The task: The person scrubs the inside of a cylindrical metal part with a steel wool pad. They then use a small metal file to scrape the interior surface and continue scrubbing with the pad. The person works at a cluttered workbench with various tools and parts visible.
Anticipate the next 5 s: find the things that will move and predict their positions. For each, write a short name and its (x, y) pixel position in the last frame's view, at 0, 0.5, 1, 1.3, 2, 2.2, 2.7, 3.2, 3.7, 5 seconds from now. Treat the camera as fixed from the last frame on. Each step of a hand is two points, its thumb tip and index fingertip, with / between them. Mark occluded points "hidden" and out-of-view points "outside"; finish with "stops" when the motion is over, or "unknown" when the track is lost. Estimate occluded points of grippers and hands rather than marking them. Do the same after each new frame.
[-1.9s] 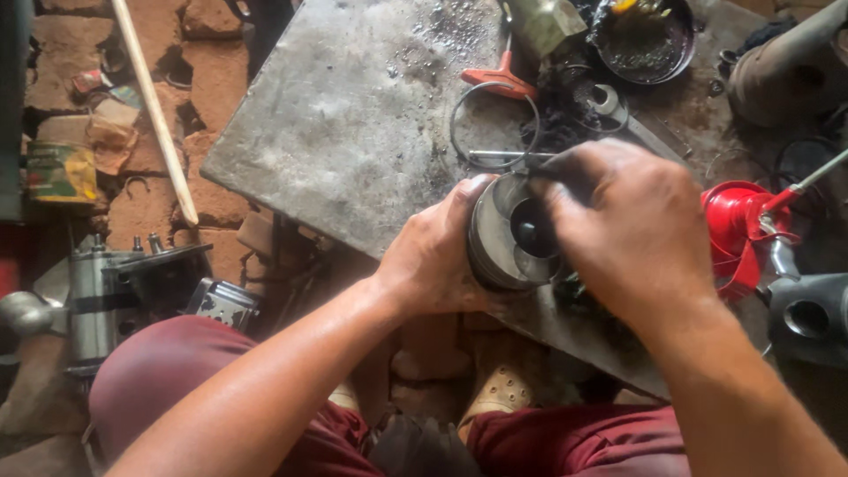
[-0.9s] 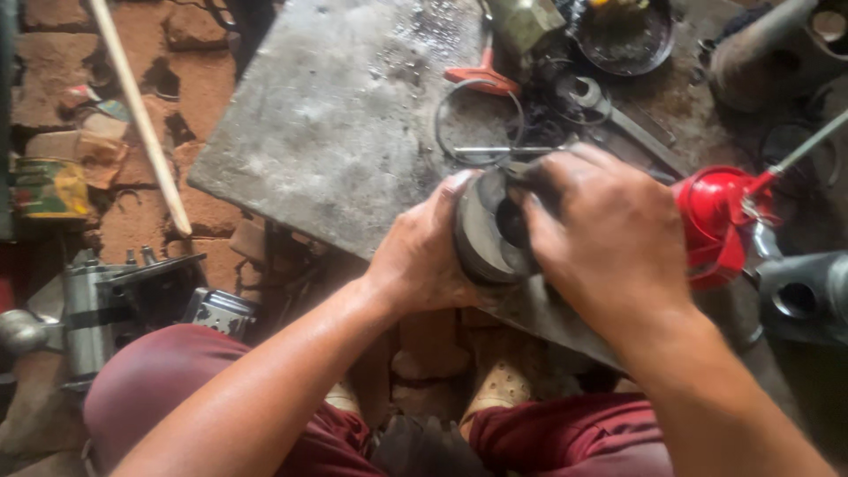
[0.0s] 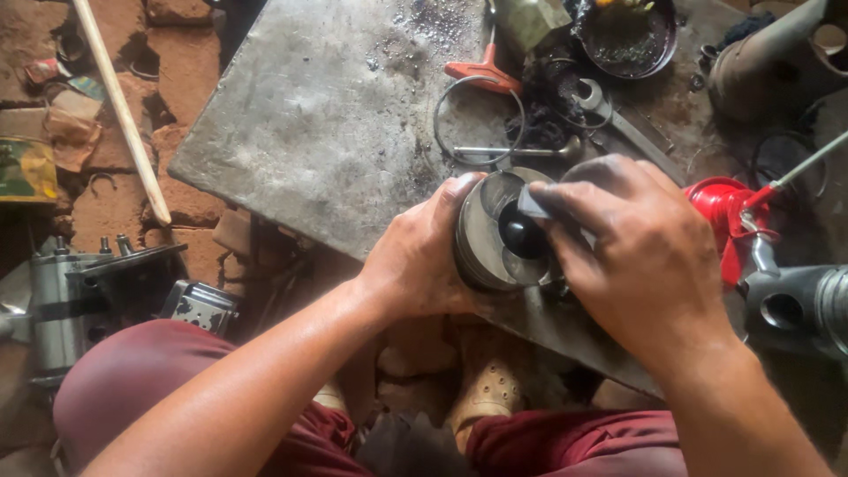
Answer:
grey metal piston with recessed crown: (506, 229) (496, 238) (495, 233) (493, 234) (491, 232) (501, 229) (491, 231) (490, 232) (488, 234) (495, 228)
dark folded abrasive pad: (537, 201) (509, 204) (514, 197) (510, 189) (504, 184) (522, 194) (511, 186) (508, 189) (489, 210) (491, 211)
right hand: (544, 218)/(537, 189) (527, 224)/(517, 186) (524, 221)/(516, 189) (518, 209)/(513, 180) (514, 197)/(508, 173) (522, 204)/(523, 182) (516, 197)/(522, 181) (519, 206)/(519, 183) (507, 220)/(501, 189) (509, 235)/(500, 208)

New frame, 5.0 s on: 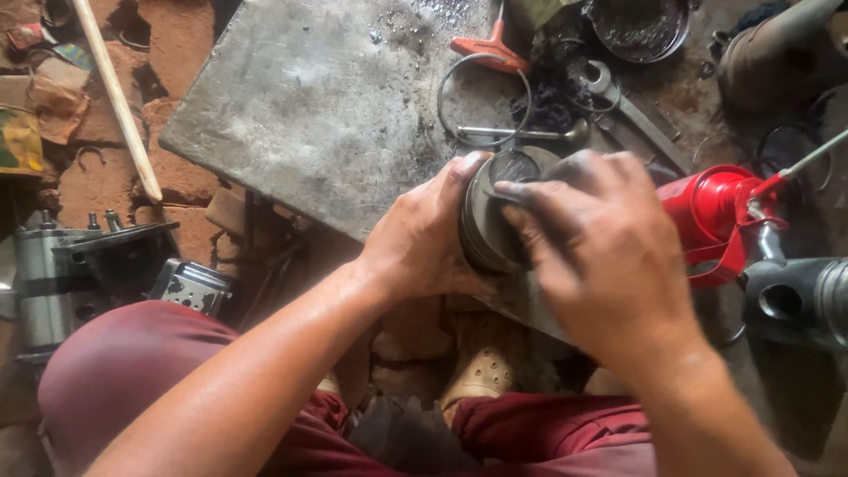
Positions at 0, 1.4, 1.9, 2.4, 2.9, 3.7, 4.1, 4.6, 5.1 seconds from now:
dark folded abrasive pad: (504, 193) (536, 167) (529, 170) (530, 165) (527, 163) (521, 164) (535, 181) (528, 163) (519, 170)
right hand: (522, 219)/(514, 191) (516, 179)/(522, 153) (512, 181)/(506, 163) (513, 175)/(509, 156) (511, 172)/(510, 151) (509, 168)/(511, 149) (522, 190)/(510, 165) (515, 173)/(510, 153) (517, 171)/(515, 153)

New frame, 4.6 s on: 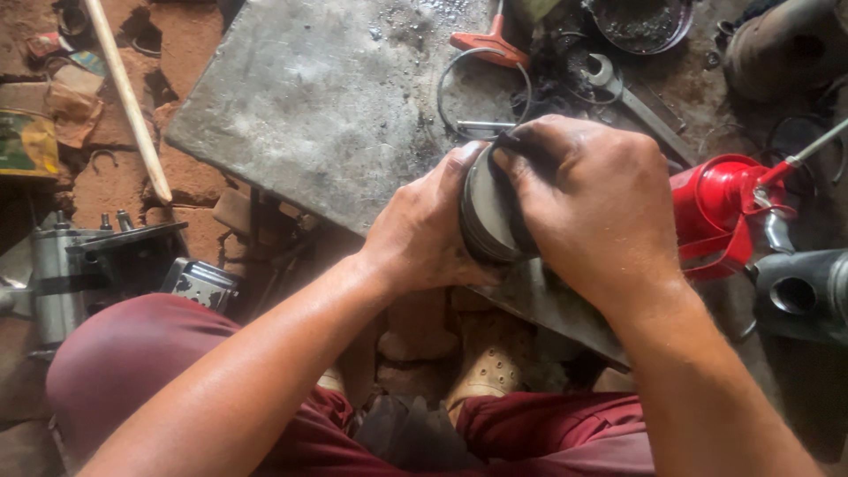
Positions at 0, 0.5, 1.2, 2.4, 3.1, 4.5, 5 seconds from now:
dark folded abrasive pad: (523, 150) (515, 158) (540, 133) (541, 153) (544, 144) (531, 160) (541, 154)
right hand: (510, 159)/(506, 141) (513, 159)/(511, 141) (519, 141)/(524, 128) (529, 162)/(529, 147) (529, 150)/(528, 133) (525, 161)/(529, 143) (531, 160)/(527, 143)

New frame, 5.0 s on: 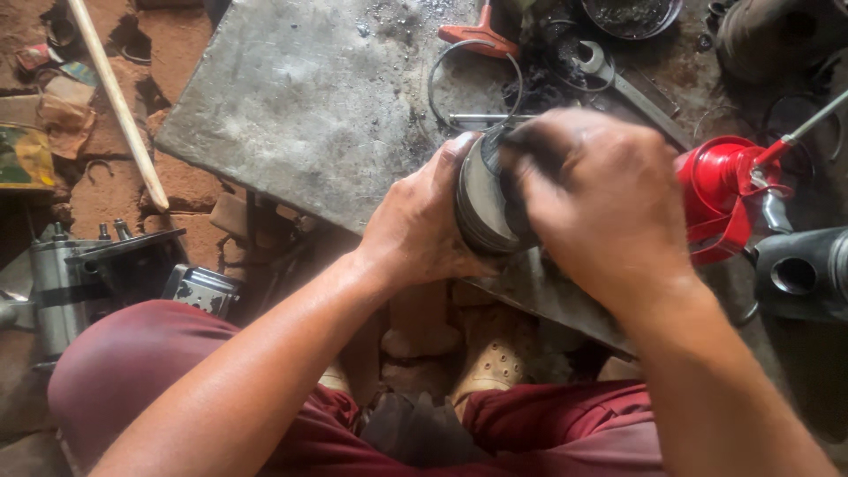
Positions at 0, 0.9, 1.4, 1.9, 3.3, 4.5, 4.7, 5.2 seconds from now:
grey metal piston with recessed crown: (493, 193) (489, 192) (493, 191) (490, 192) (486, 195) (513, 185) (515, 185) (494, 193)
dark folded abrasive pad: (527, 147) (519, 132) (534, 144) (525, 151) (510, 139) (604, 156) (599, 141) (517, 149)
right hand: (518, 154)/(514, 136) (506, 138)/(518, 128) (518, 153)/(521, 139) (511, 153)/(518, 138) (505, 137)/(512, 124) (624, 153)/(606, 135) (640, 155)/(611, 140) (515, 157)/(528, 139)

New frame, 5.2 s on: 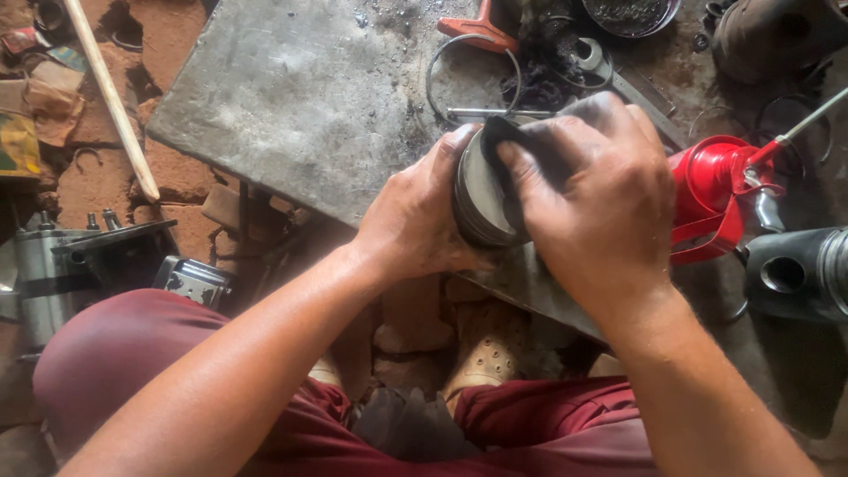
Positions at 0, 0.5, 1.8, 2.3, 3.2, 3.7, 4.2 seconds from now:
dark folded abrasive pad: (517, 143) (513, 127) (520, 124) (510, 140) (533, 121) (515, 147) (509, 115)
right hand: (514, 151)/(528, 134) (511, 135)/(524, 114) (516, 134)/(514, 115) (511, 146)/(504, 127) (517, 134)/(517, 114) (519, 161)/(510, 135) (504, 128)/(505, 105)

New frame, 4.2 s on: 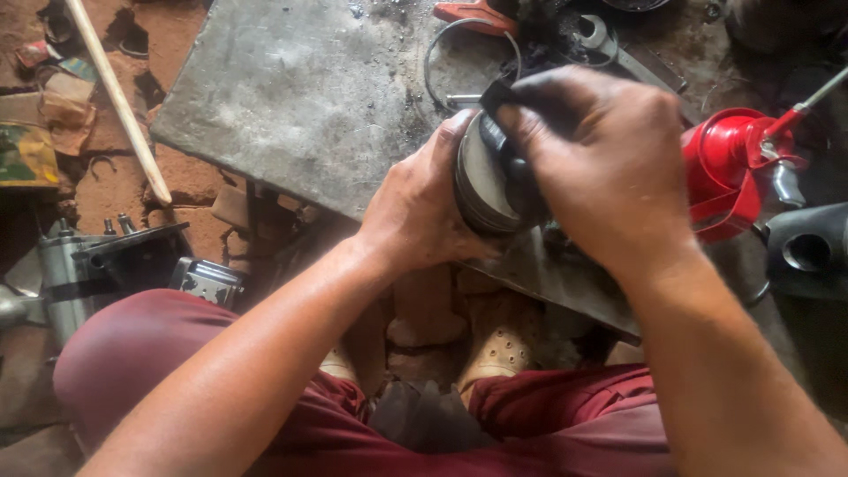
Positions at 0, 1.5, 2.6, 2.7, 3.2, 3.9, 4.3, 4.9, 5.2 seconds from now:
grey metal piston with recessed crown: (494, 175) (511, 158) stops
dark folded abrasive pad: (510, 102) (535, 188) (614, 166) (578, 207) (571, 200) (559, 187) (558, 187) (553, 174) (543, 203)
left hand: (499, 250)/(473, 108) (515, 233)/(458, 110) stops
right hand: (505, 114)/(506, 92) (529, 207)/(524, 180) (598, 199)/(599, 166) (593, 210)/(591, 181) (566, 220)/(563, 158) (524, 193)/(547, 157) (524, 197)/(545, 197) (523, 189)/(538, 175) (534, 206)/(538, 186)

